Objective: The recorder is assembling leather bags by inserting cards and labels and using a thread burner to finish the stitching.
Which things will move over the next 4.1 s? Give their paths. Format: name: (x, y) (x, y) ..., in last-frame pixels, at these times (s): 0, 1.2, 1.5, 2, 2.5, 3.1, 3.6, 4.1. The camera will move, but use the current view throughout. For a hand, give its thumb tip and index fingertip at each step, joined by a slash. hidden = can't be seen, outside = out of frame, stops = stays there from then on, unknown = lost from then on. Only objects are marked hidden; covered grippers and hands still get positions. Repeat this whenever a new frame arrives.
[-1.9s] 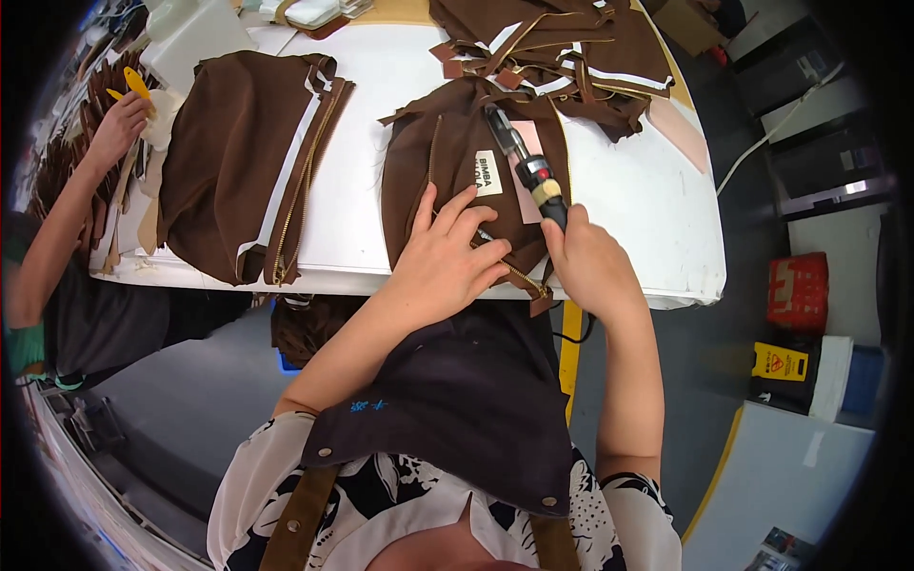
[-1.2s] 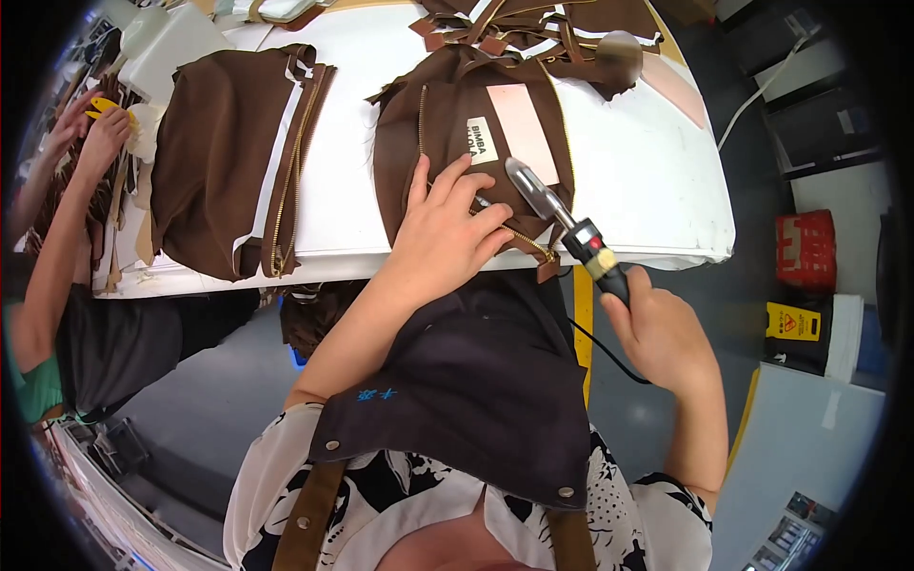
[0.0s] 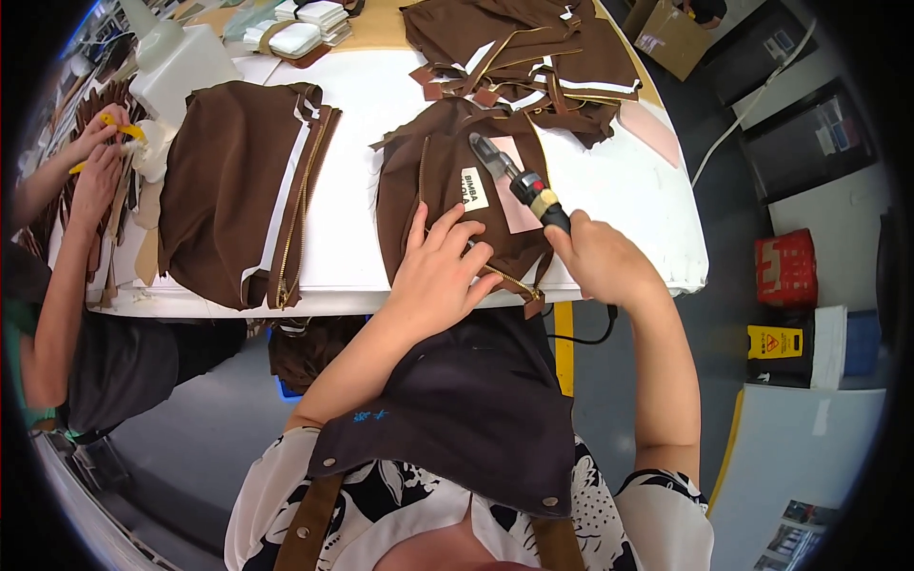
electric thread burner: (530, 190) (685, 154) (667, 165) (658, 175) stops
pink card: (511, 188) (511, 188) (511, 188) (494, 200) (504, 179) (519, 175) (519, 163) (500, 157)
brown zippered bag lining: (457, 183) (442, 175) (475, 193) (456, 189) (454, 183) (461, 209) (446, 191) (251, 188)
left hand: (494, 278)/(481, 258) (513, 235)/(499, 185) (527, 235)/(512, 180) (528, 236)/(504, 181) (521, 234)/(499, 177) (425, 170)/(389, 143) (383, 152)/(378, 131) (208, 144)/(186, 140)
right hand: (551, 228)/(578, 246) (687, 189)/(701, 192) (666, 189)/(679, 179) (497, 177)/(485, 149) (531, 137)/(528, 121) (521, 137)/(526, 142) (538, 127)/(534, 128) (525, 121)/(524, 124)

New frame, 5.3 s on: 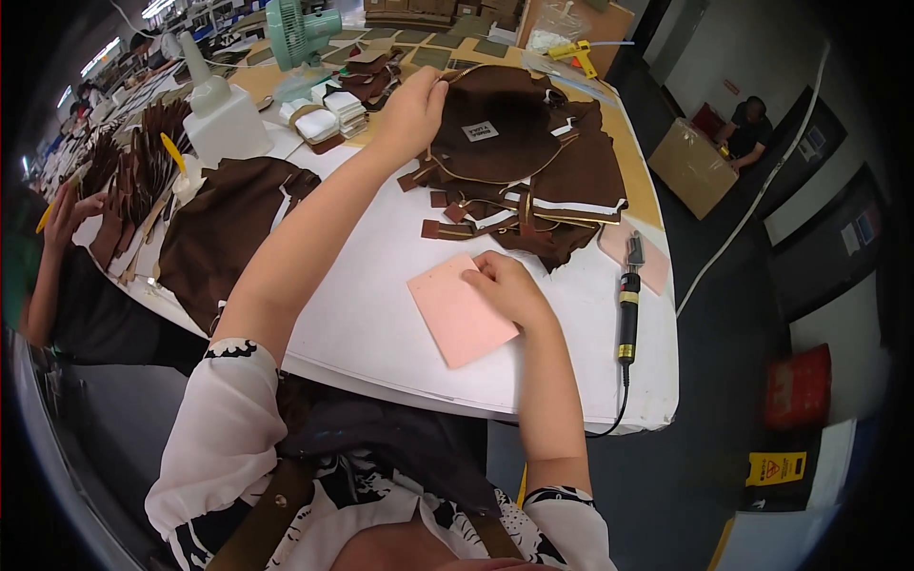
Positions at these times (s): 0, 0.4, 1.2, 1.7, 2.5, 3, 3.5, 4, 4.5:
pink card: (461, 308) (501, 320) (510, 317) (510, 317) (524, 324) (467, 318) (444, 310) (430, 320) (428, 319)
brown zippered bag lining: (493, 126) (381, 235) (350, 293) (385, 313) (404, 317) (391, 321) (390, 323) (388, 324) (387, 314)
left hand: (444, 86)/(440, 83) (354, 162)/(357, 161) (390, 332)/(384, 313) (360, 305)/(392, 291) (400, 336)/(400, 312) (401, 332)/(394, 272) (391, 337)/(389, 269) (396, 336)/(394, 289) (365, 300)/(372, 261)
right hand: (466, 277)/(473, 276) (511, 285)/(515, 277) (428, 376)/(398, 370) (417, 347)/(413, 312) (523, 347)/(567, 304) (490, 305)/(498, 305) (458, 299)/(466, 316) (450, 307)/(468, 319) (472, 328)/(470, 299)

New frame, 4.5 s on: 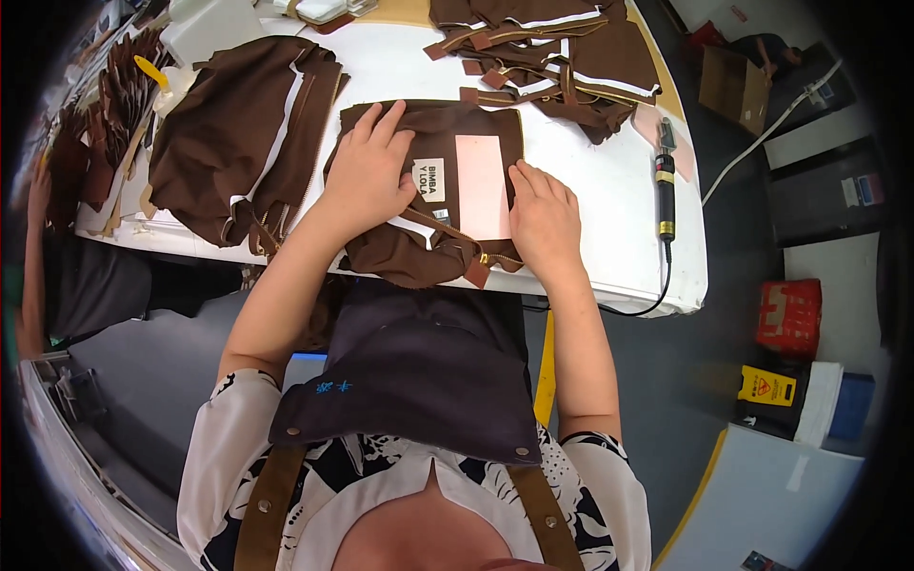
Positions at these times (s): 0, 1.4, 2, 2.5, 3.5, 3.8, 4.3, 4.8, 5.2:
electric thread burner: (664, 181) (664, 181) (669, 174) (553, 260) (511, 181) (507, 175) (537, 217) (565, 274) (546, 255)
pink card: (481, 187) (500, 179) (496, 169) stops
brown zippered bag lining: (426, 188) (439, 183) (456, 186) (443, 187) (442, 175) stops
left hand: (400, 176)/(406, 132) (428, 270)/(452, 246) (437, 266)/(460, 245) (442, 267)/(456, 249) (448, 251)/(462, 227) (445, 239)/(456, 218) (437, 274)/(472, 246) (442, 270)/(464, 249) (448, 263)/(465, 247)
right hand: (519, 200)/(515, 170) (533, 182)/(520, 155) (665, 205)/(679, 194) (563, 314)/(573, 290) (527, 223)/(554, 234) (526, 219)/(550, 226) (561, 264)/(589, 268) (601, 322)/(631, 315) (560, 308)/(584, 305)

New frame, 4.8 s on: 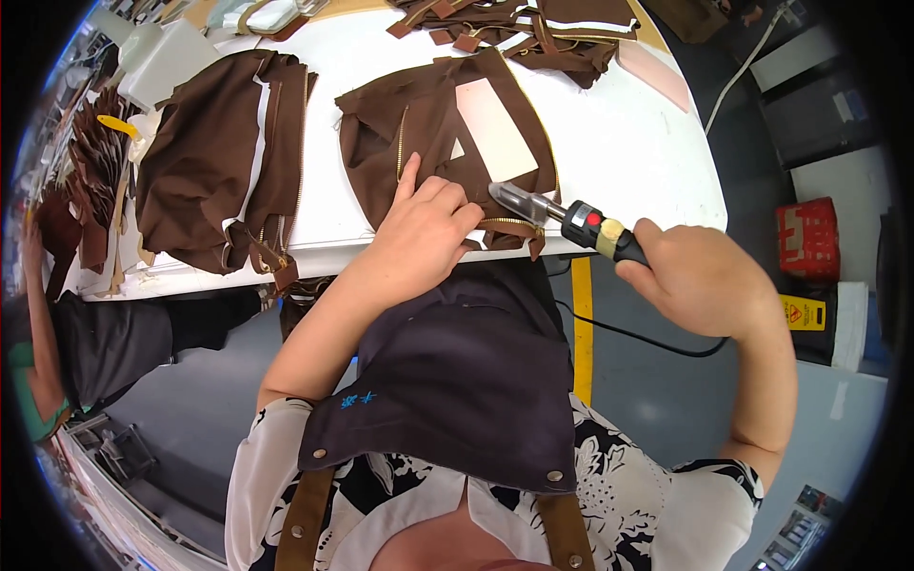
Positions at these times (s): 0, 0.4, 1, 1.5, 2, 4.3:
electric thread burner: (583, 226) (559, 209) (521, 188) (501, 144) (554, 235) (651, 103)
pink card: (494, 130) (494, 130) (494, 130) (494, 130) (494, 130) (487, 102)
brown zippered bag lining: (440, 146) (438, 145) (435, 145) (434, 145) (438, 145) (227, 160)
left hand: (455, 247)/(472, 220) (459, 238)/(474, 218) (452, 243)/(470, 209) (455, 242)/(474, 210) (458, 239)/(470, 211) (158, 129)/(143, 133)
right hand: (630, 269)/(659, 257) (585, 263)/(609, 255) (539, 239)/(568, 244) (520, 190)/(546, 203) (580, 288)/(610, 284) (498, 65)/(488, 62)

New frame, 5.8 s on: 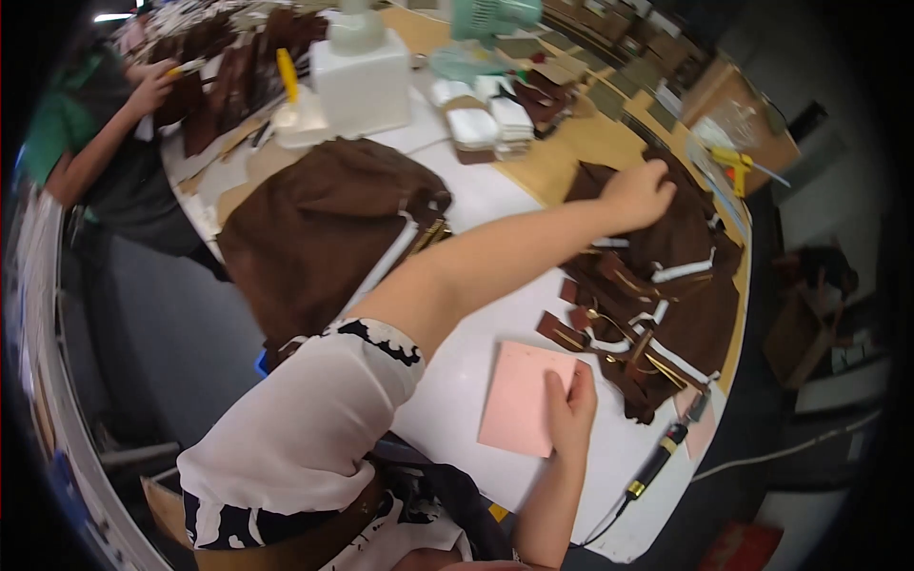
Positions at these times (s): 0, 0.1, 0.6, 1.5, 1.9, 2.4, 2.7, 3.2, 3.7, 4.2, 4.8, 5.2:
pink card: (526, 398) (525, 398) (527, 395) (560, 412) (570, 415) stops
brown zippered bag lining: (650, 228) (659, 222) (551, 244) (556, 247) (483, 287) (484, 290) (487, 289) (496, 292) (488, 298) (473, 299) (477, 293) (481, 312)
left hand: (669, 189)/(656, 182) (661, 178)/(648, 174) (529, 102)/(527, 64) (518, 339)/(513, 328) (469, 388)/(463, 374) (476, 381)/(468, 368) (464, 375)/(461, 364) (464, 382)/(478, 377) (468, 393)/(489, 377) (474, 379)/(480, 375) (472, 353)/(474, 346) (431, 299)/(436, 294)
right hand: (548, 374)/(556, 362) (549, 372)/(558, 358) (547, 358)/(553, 344) (582, 386)/(590, 370) (508, 364)/(515, 339) (509, 368)/(504, 361) (501, 365)/(501, 357) (591, 186)/(594, 169) (631, 135)/(638, 130) (538, 240)/(533, 235) (468, 390)/(475, 362) (484, 414)/(486, 409)

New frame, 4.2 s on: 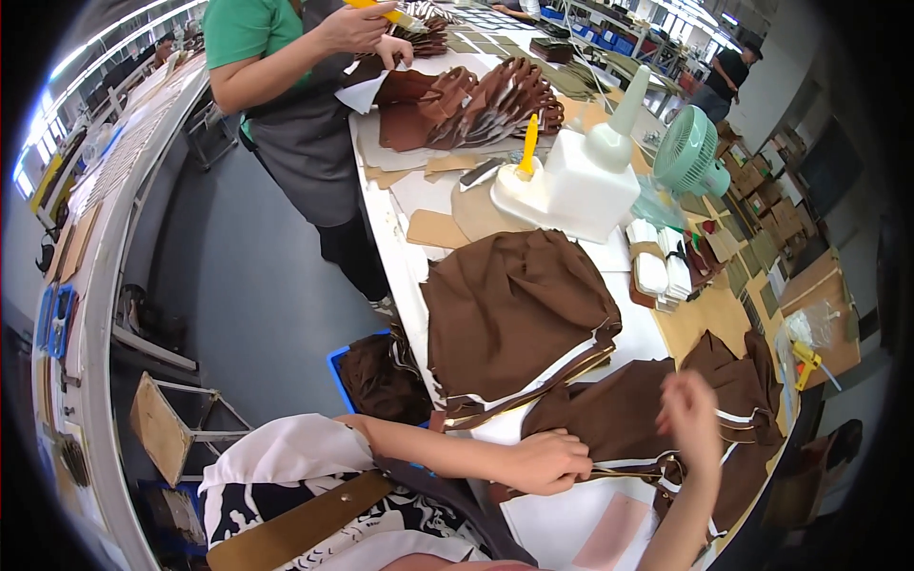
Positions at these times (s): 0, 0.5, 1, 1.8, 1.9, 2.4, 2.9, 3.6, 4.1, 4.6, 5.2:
pink card: (614, 531) (614, 531) (614, 531) (614, 531) (614, 531) (614, 531) (601, 526) (592, 502) (593, 492) (592, 501) (599, 470)
brown zippered bag lining: (600, 417) (608, 415) (606, 431) (601, 429) (598, 422) (584, 439) (577, 442) (581, 435) (580, 439) (584, 446) (579, 416)
left hand: (570, 479)/(576, 478) (582, 459)/(586, 454) (581, 407)/(588, 405) (560, 458)/(579, 452) (560, 460)/(578, 449) (555, 484)/(560, 465) (567, 474)/(594, 464) (547, 501)/(604, 454) (531, 514)/(600, 463) (532, 525)/(606, 477) (567, 481)/(613, 437)
right hand: (670, 395)/(667, 389) (562, 485)/(582, 467) (562, 508)/(567, 505) outside outside outside (609, 536)/(630, 532) (613, 507)/(609, 507) (610, 501)/(605, 509) (604, 509)/(590, 511) (588, 498)/(589, 478)

